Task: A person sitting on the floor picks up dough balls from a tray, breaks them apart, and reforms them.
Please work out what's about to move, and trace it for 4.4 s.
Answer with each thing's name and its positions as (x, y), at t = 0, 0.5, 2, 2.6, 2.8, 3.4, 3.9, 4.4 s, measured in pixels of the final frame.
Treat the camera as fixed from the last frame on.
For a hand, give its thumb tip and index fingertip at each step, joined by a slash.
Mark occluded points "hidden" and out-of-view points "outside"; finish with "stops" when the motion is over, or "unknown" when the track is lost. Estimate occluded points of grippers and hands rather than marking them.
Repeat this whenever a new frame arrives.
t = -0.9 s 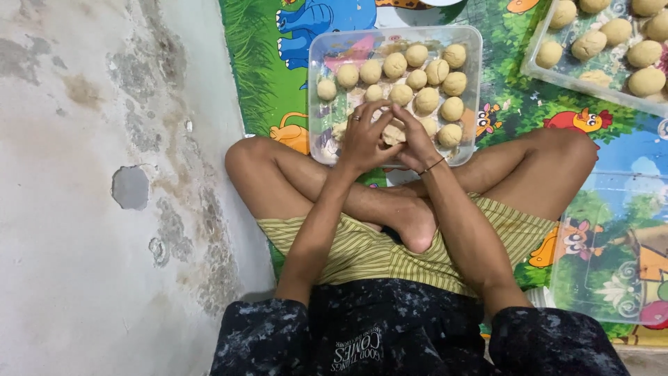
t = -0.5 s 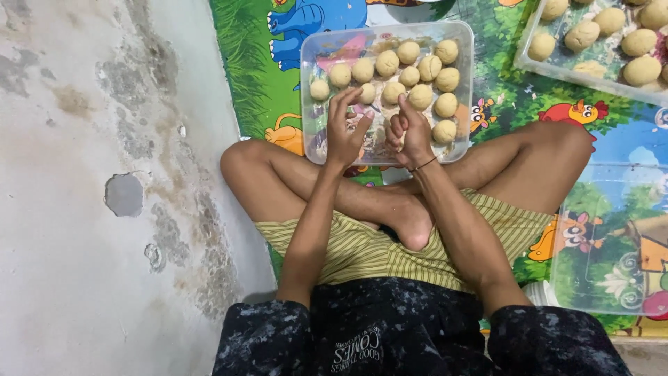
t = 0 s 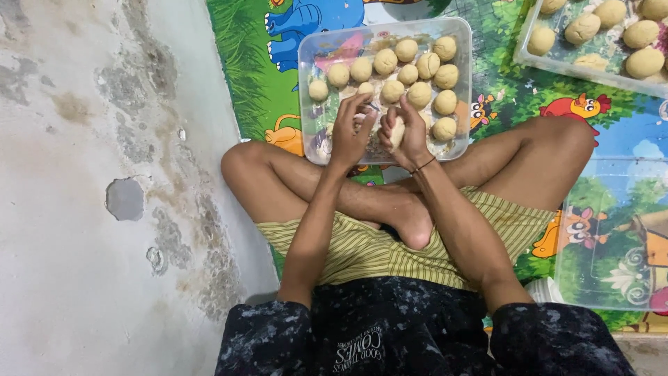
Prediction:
small pale dough lump: (397, 132) (390, 132) (390, 130) (402, 126) (379, 124) (397, 129) (400, 127) (388, 124)
left hand: (374, 110)/(370, 93) (340, 101)/(339, 92) (355, 105)/(356, 98) (359, 108)/(359, 100) (357, 108)/(359, 99) (359, 106)/(360, 101) (365, 108)/(366, 102) (360, 105)/(360, 97)
right hand: (402, 94)/(392, 127) (386, 112)/(372, 101) (385, 114)/(383, 103) (403, 94)/(399, 120) (379, 108)/(378, 101) (392, 98)/(387, 111) (400, 97)/(398, 120) (384, 106)/(380, 108)

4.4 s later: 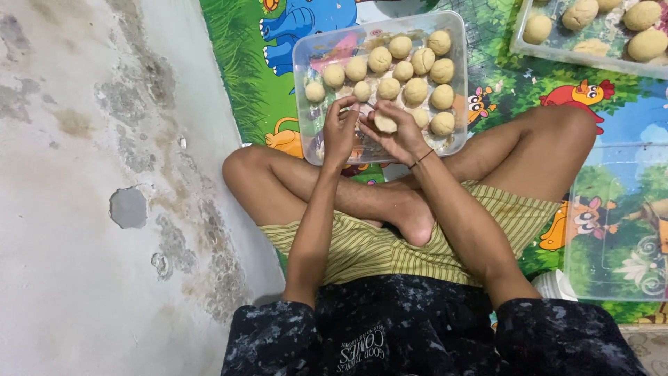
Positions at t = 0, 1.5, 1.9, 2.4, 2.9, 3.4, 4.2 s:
small pale dough lump: (384, 122) (333, 120) (332, 132) (384, 127) (368, 126) (338, 133) (383, 121)
left hand: (355, 104)/(354, 97) (320, 97)/(332, 107) (308, 100)/(325, 130) (327, 103)/(352, 100) (351, 101)/(365, 106) (330, 100)/(338, 130) (353, 104)/(366, 104)
right hand: (379, 104)/(375, 106) (385, 100)/(368, 99) (375, 104)/(365, 104) (381, 99)/(376, 119) (385, 97)/(364, 98) (369, 112)/(360, 113) (389, 94)/(378, 108)

